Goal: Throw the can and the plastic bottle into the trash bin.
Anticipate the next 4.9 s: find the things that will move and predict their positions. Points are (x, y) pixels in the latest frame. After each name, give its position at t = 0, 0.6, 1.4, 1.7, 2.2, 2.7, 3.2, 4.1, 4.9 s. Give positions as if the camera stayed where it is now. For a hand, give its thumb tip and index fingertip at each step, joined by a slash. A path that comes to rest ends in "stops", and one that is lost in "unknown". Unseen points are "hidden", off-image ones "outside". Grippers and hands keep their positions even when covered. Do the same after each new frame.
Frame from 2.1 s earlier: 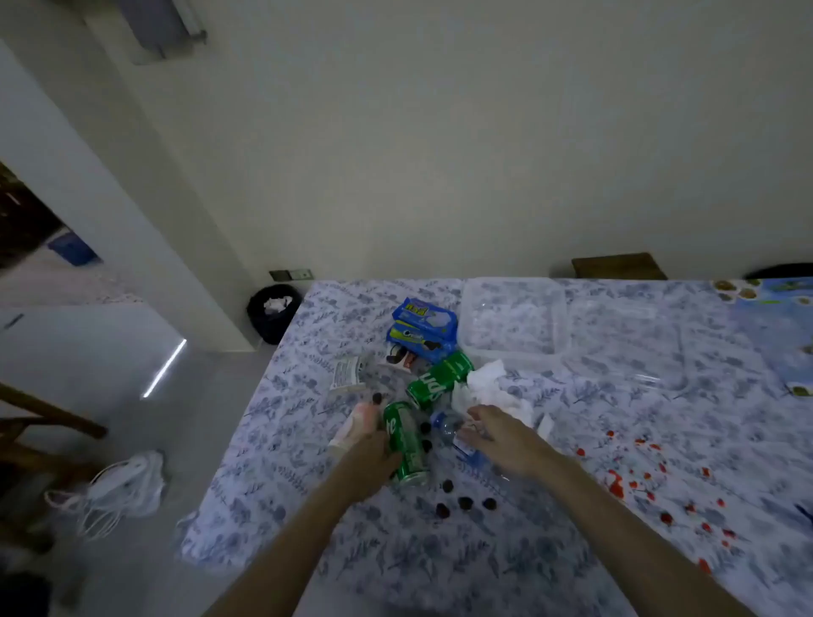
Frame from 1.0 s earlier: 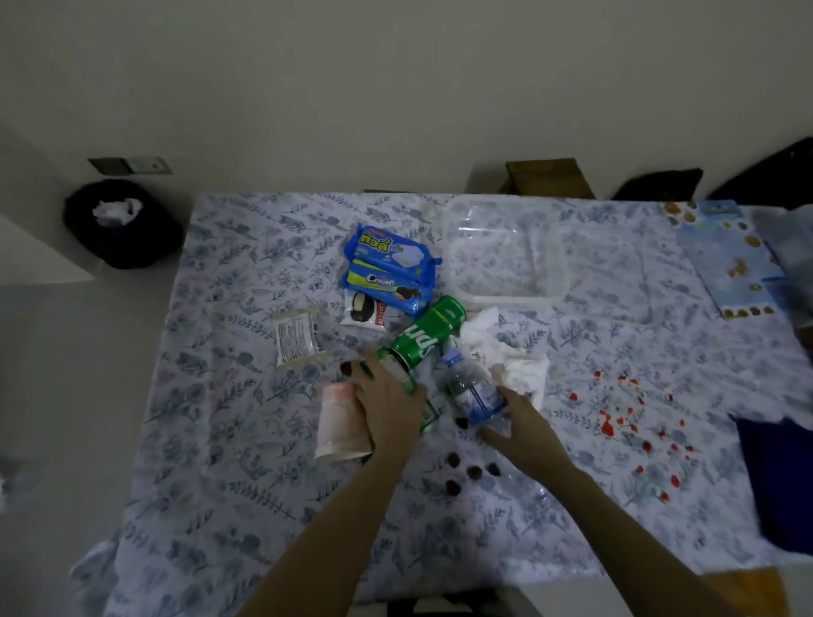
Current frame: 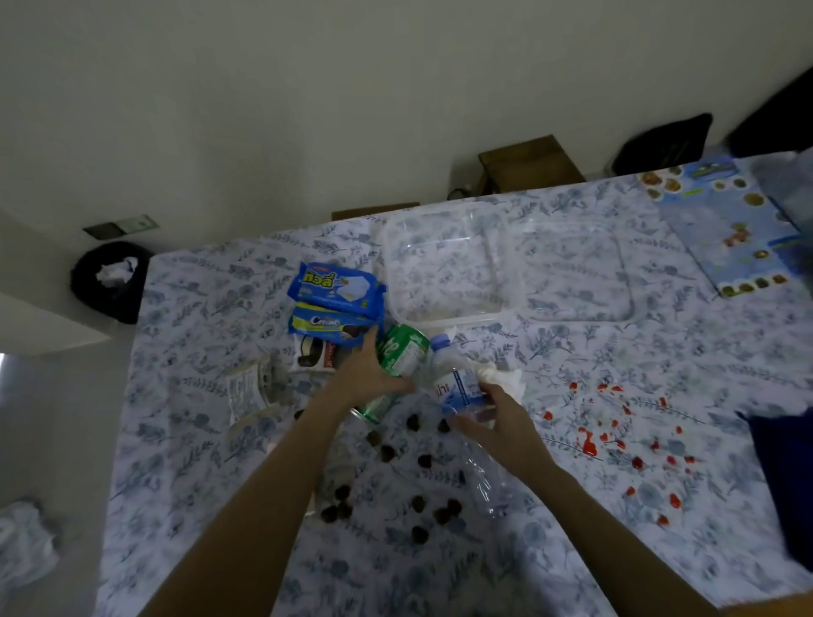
green soda can: (398, 361) (417, 384) (309, 435) (181, 527) outside outside (50, 544) (178, 506) hidden
green Sprite can: (382, 382) (394, 378) (340, 431) (221, 508) outside outside hidden hidden hidden
clear plastic water bottle: (469, 417) (464, 415) (407, 433) (261, 498) outside outside (28, 541) (149, 511) hidden
left hand: (425, 383)/(381, 328) (447, 389)/(408, 359) (332, 441)/(325, 422) (178, 544)/(195, 509) outside outside (7, 548)/(50, 527) (152, 510)/(159, 504) (96, 517)/(106, 511)
right hand: (451, 414)/(466, 383) (443, 416)/(456, 391) (395, 428)/(402, 398) (264, 492)/(281, 446) outside outside (50, 526)/(71, 513) (158, 484)/(184, 476) (85, 550)/(132, 519)

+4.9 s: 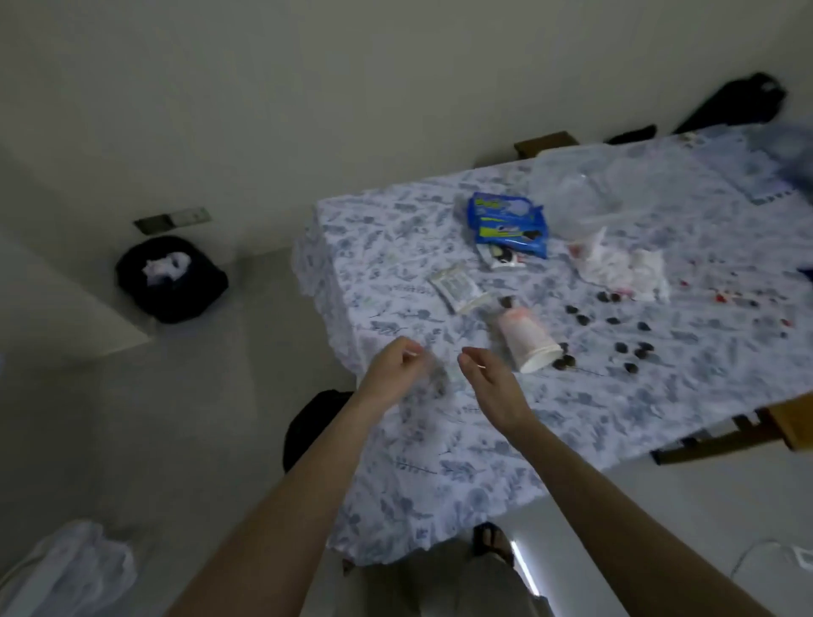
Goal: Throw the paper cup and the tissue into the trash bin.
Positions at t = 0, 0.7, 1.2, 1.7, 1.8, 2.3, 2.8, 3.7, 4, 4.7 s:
pink paper cup: (527, 338) (527, 338) (527, 338) (514, 315) (527, 308) (573, 275) (569, 288) (577, 284) stops
crumpled white tissue: (620, 268) (620, 268) (620, 268) (620, 268) (620, 268) (608, 270) (591, 261) (592, 270) (584, 267) (546, 261)
left hand: (427, 353)/(424, 354) (603, 356)/(589, 350) (572, 321)/(564, 318) (530, 329)/(495, 299) (540, 319)/(506, 294) (590, 275)/(550, 267) (582, 290)/(547, 277) (589, 290)/(560, 273) (593, 288)/(565, 271) (596, 286)/(568, 269)
right hand: (460, 354)/(460, 349) (674, 344)/(650, 341) (648, 312)/(630, 310) (614, 291)/(608, 285) (614, 286)/(610, 279) (636, 275)/(642, 249) (613, 268)/(591, 241) (638, 307)/(618, 273) (631, 276)/(617, 258) (588, 264)/(564, 243)

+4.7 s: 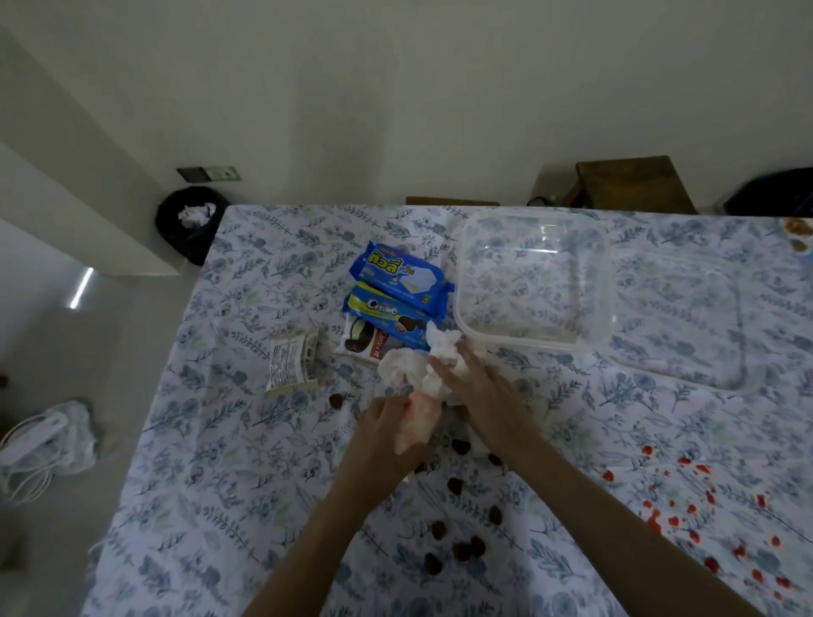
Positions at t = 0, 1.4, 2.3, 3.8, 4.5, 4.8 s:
pink paper cup: (417, 425) (416, 451) (386, 443) (87, 497) (127, 470) (187, 456)
crumpled white tissue: (423, 365) (490, 400) (449, 406) (77, 472) (103, 441) (173, 431)
left hand: (426, 439)/(411, 397) (426, 454)/(406, 424) (375, 445)/(365, 424) outside/(15, 509) (60, 464)/(72, 465) (145, 445)/(148, 448)
right hand: (464, 394)/(437, 355) (504, 430)/(519, 388) (455, 427)/(460, 426) (74, 476)/(97, 485) (95, 443)/(123, 433) (162, 438)/(182, 430)

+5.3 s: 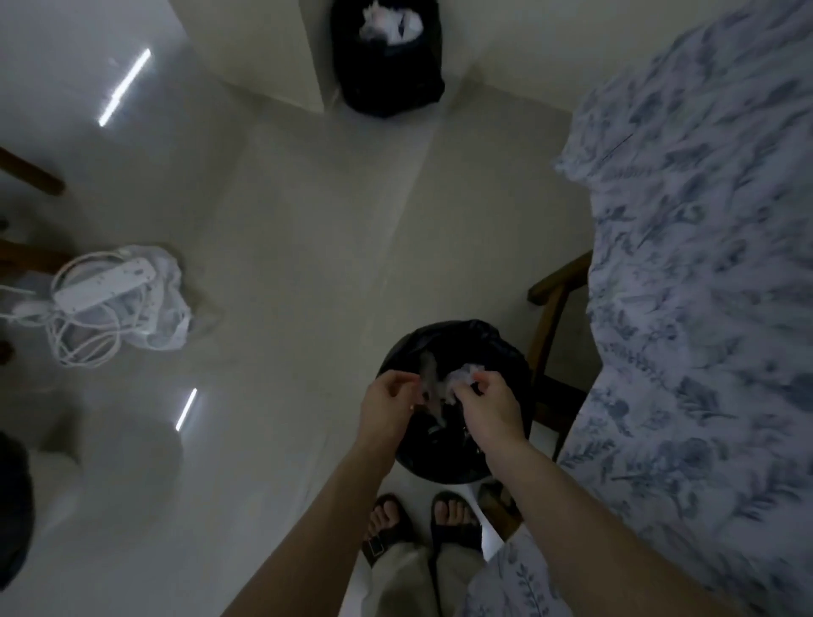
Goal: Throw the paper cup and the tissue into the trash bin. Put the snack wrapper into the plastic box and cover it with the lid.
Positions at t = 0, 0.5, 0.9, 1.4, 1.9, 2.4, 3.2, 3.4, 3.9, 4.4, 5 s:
crumpled white tissue: (464, 382) (638, 492) hidden hidden hidden hidden hidden hidden hidden hidden hidden
left hand: (412, 385)/(421, 382) (696, 282)/(728, 278) outside outside outside outside unknown
right hand: (459, 374)/(469, 370) outside unknown

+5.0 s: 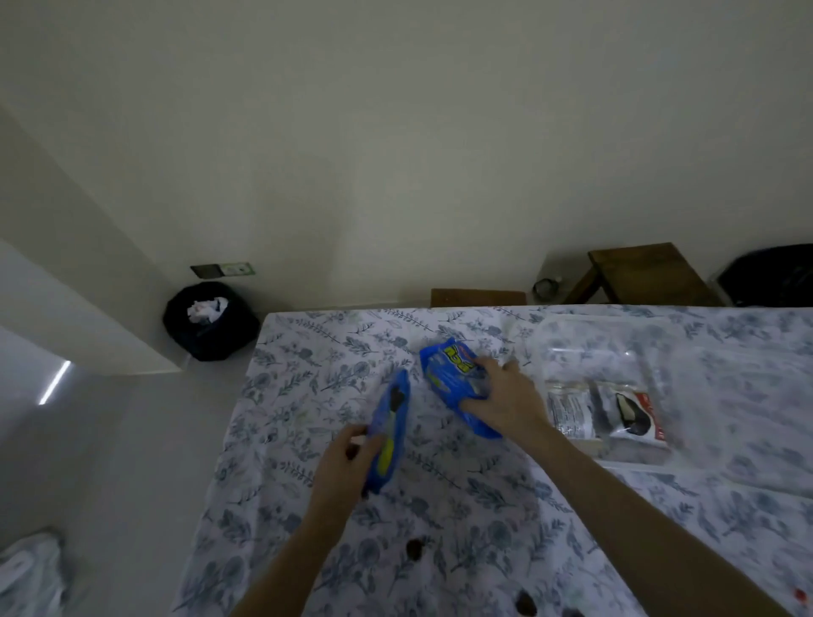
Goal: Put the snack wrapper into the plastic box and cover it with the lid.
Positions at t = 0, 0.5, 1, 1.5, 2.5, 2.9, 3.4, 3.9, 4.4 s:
blue and yellow Cream-O cookie pack: (387, 431) (558, 372) (554, 376) (557, 379) (548, 394) (548, 394) (548, 394) (548, 394) (534, 389)
wide blue wafer pack: (462, 383) (623, 360) (612, 388) (612, 399) (612, 399) (612, 399) (612, 399) (612, 399) (599, 396)
clear plastic box: (619, 391) (619, 391) (619, 391) (619, 391) (619, 391) (619, 391) (619, 391) (619, 391) (585, 392)
clear plastic lid: (756, 417) (756, 417) (756, 417) (775, 423) (629, 327) (609, 377) (607, 378) (607, 382) (575, 381)
left hand: (381, 433)/(380, 433) (573, 364)/(575, 340) (629, 413)/(582, 401) (648, 435)/(598, 388) (579, 334)/(546, 326) (566, 374)/(529, 351) (586, 357)/(549, 321) (591, 362)/(547, 325) (525, 385)/(496, 360)
right hand: (458, 400)/(476, 355) (635, 368)/(662, 349) (661, 417)/(647, 385) (716, 479)/(726, 466) (799, 364)/(756, 360) (731, 431)/(723, 488) (664, 376)/(695, 339) (636, 385)/(680, 339) (660, 398)/(668, 385)

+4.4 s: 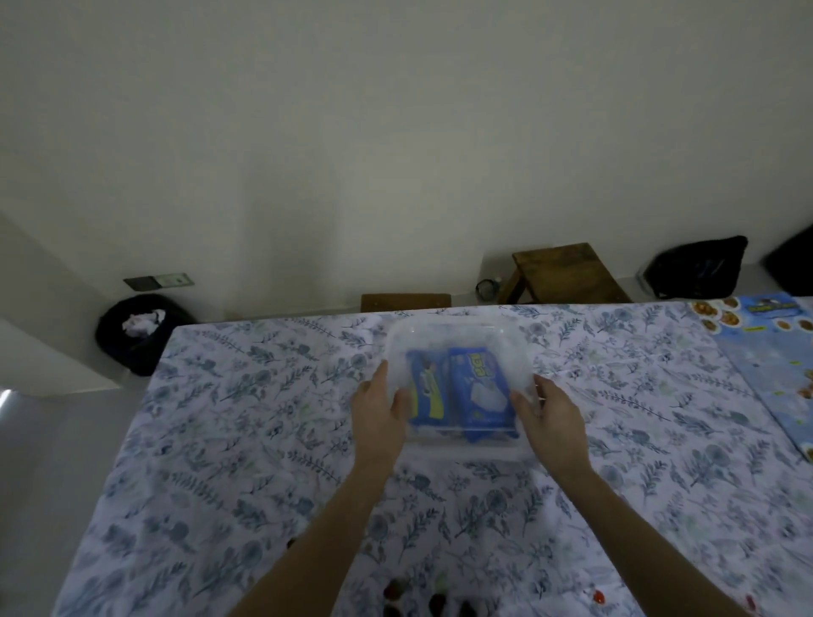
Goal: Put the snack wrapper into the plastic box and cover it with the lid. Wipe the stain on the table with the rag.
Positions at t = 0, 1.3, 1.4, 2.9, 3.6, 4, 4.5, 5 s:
blue and yellow Cream-O cookie pack: (428, 388) (286, 418) stops
wide blue wafer pack: (481, 392) (336, 411) stops
clear plastic box: (459, 389) (319, 411) stops
clear plastic lid: (459, 379) (321, 398) stops
dark blue rag: outside outside outside (493, 547) (424, 516) (452, 505) (540, 616) (412, 534)
small brown snack pieces: (427, 608) (427, 608) (427, 608) outside outside outside outside outside
left hand: (400, 386)/(380, 364) outside outside outside outside stops
right hand: (515, 391)/(529, 379) outside outside outside/(497, 614) outside/(340, 573) (356, 605)/(369, 575) outside outside/(315, 610)

